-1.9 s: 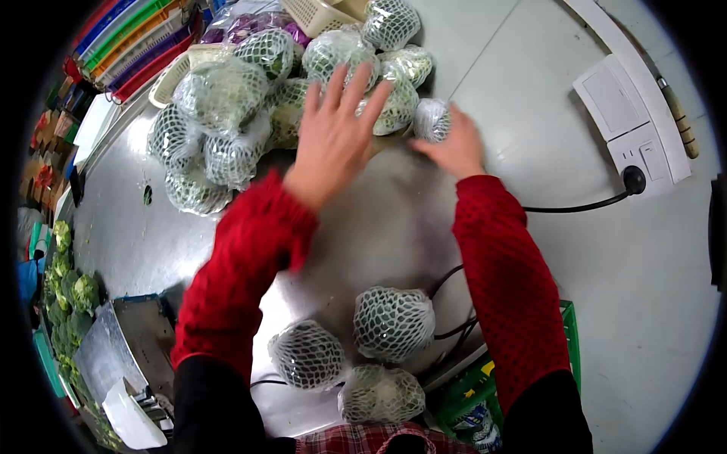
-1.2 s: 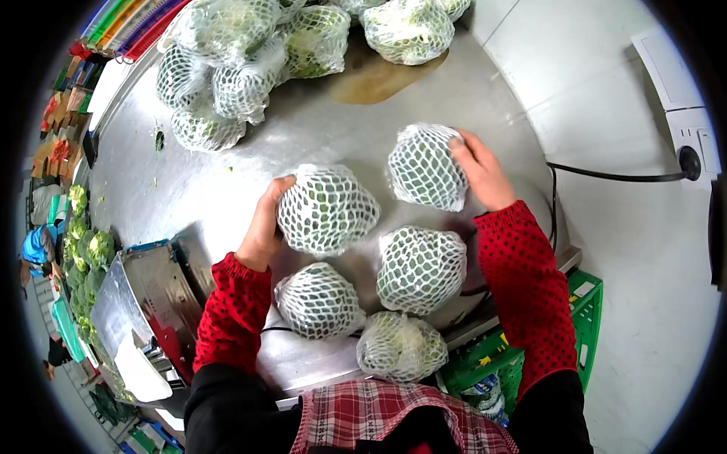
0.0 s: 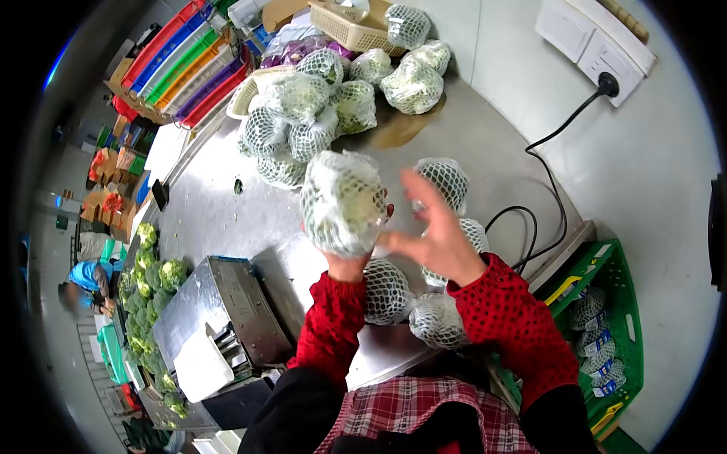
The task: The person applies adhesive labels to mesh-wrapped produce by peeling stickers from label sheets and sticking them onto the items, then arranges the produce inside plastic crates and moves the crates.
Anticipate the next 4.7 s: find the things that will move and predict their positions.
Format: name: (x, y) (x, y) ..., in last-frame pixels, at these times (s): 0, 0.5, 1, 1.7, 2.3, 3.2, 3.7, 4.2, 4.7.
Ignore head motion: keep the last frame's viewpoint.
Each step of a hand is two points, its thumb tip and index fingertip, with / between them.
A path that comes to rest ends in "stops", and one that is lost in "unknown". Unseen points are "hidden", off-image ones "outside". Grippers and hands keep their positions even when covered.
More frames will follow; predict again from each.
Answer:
mesh-wrapped broccoli: (343, 204) (390, 392) (376, 433) (354, 451) (353, 451) (398, 444) (357, 365) (363, 239) (355, 236)
left hand: (304, 218)/(338, 185) (360, 394)/(391, 348) (369, 439)/(383, 419) outside/(360, 440) outside/(351, 441) outside (286, 376)/(326, 351) (327, 250)/(335, 247) (378, 322)/(371, 296)
right hand: (386, 238)/(402, 179) (436, 415)/(424, 384) (410, 453)/(412, 451) outside outside (380, 444)/(368, 442) (360, 387)/(357, 366) (408, 356)/(411, 312) (419, 322)/(423, 309)

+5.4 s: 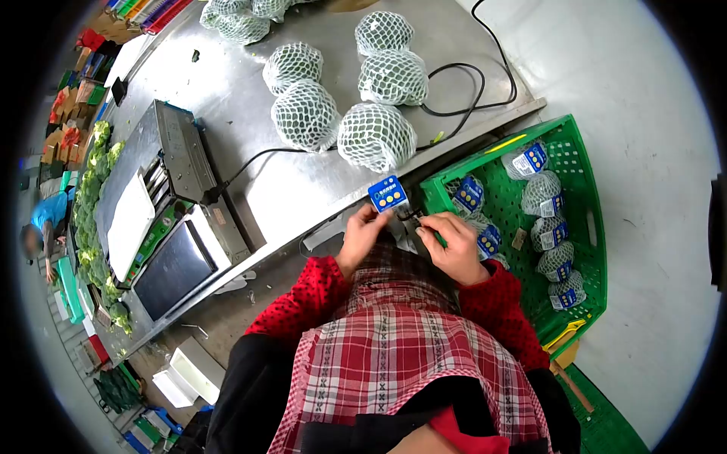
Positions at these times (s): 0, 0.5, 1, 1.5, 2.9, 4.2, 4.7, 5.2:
strip of blue labels: (390, 200) (396, 303) (328, 197) (321, 133) (289, 37) (283, 42) (229, 99) (202, 112)
blue product label: (387, 193) (403, 244) (372, 123) (383, 125) stops
blue product label: hidden hidden (366, 231) (364, 179) hidden (397, 69) stops
blue product label: hidden hidden hidden hidden (358, 99) (365, 23) (381, 27) (381, 27)
blue product label: hidden hidden hidden hidden (363, 143) (341, 90) (312, 122) (290, 112)
blue product label: hidden hidden hidden hidden hidden (271, 59) (227, 104) (202, 117)
left hand: (384, 207)/(384, 206) (387, 297)/(381, 290) (331, 206)/(334, 202) (322, 142)/(321, 131) (273, 30)/(272, 30) (265, 61)/(267, 52) (233, 96)/(230, 96) (205, 112)/(190, 103)
right hand: (422, 227)/(426, 218) (394, 290)/(395, 270) (343, 91)/(349, 75) (339, 104)/(340, 88) (292, 17)/(299, 10) (323, 0)/outside (227, 79)/(228, 73) (197, 87)/(196, 80)

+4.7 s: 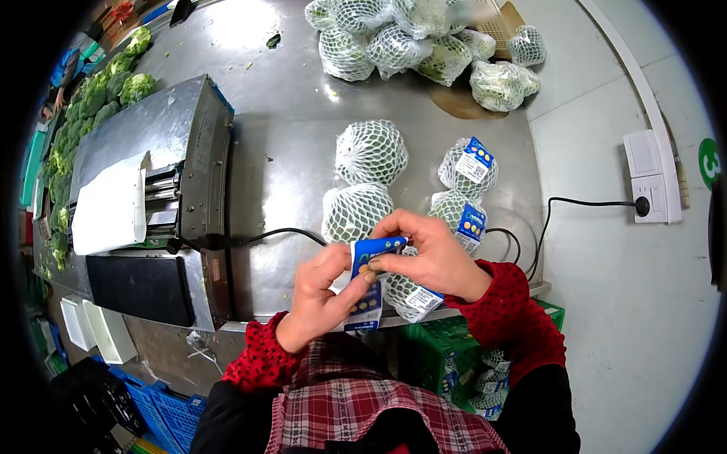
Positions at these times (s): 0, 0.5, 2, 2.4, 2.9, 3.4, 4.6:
strip of blue labels: (366, 288) (349, 269) (349, 325) (350, 343) (349, 349) (342, 356) (353, 367)
blue product label: (376, 254) (361, 226) (384, 143) stops
blue product label: (365, 300) (355, 285) (360, 328) (354, 333) (353, 238) (361, 221) (361, 221)
left hand: (366, 275)/(361, 269) (310, 259)/(287, 218) (345, 353)/(345, 346) (326, 366)/(326, 357) (325, 386)/(327, 377) (317, 410)/(318, 402) (328, 424)/(322, 418)
right hand: (379, 259)/(379, 239) (318, 215)/(319, 194) (342, 335)/(342, 324) (334, 362)/(329, 345) (314, 278)/(313, 252) (299, 337)/(295, 301) (346, 420)/(355, 413)

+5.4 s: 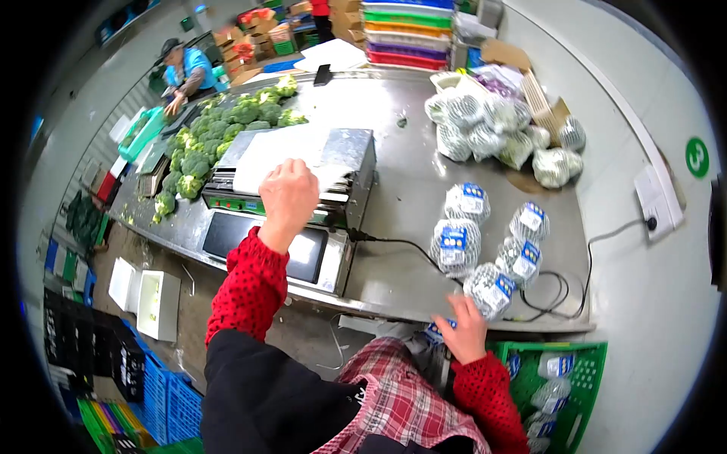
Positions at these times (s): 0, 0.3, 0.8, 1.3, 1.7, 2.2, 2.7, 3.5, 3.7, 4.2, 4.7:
sheet of small green stickers: (284, 157) (460, 198) (488, 324) (448, 331) (441, 323) (432, 334) (424, 331) (434, 321) (435, 320) (438, 321) (429, 322)
left hand: (310, 178)/(306, 179) (521, 282)/(522, 271) (493, 296)/(487, 288) (511, 331)/(517, 321) (546, 335)/(551, 322) (554, 343)/(554, 335) (562, 343)/(560, 338) (571, 337)/(571, 331) (573, 335)/(575, 330) (567, 324)/(566, 321) (557, 303)/(555, 301)
right hand: (438, 318)/(450, 300) (476, 303)/(489, 283) (545, 372)/(554, 352) (558, 383)/(584, 366) (551, 390)/(548, 385) (554, 397)/(560, 388) (551, 397)/(557, 387) (563, 384)/(573, 381) (564, 378)/(571, 375) (564, 376)/(568, 374) (568, 348)/(563, 349)

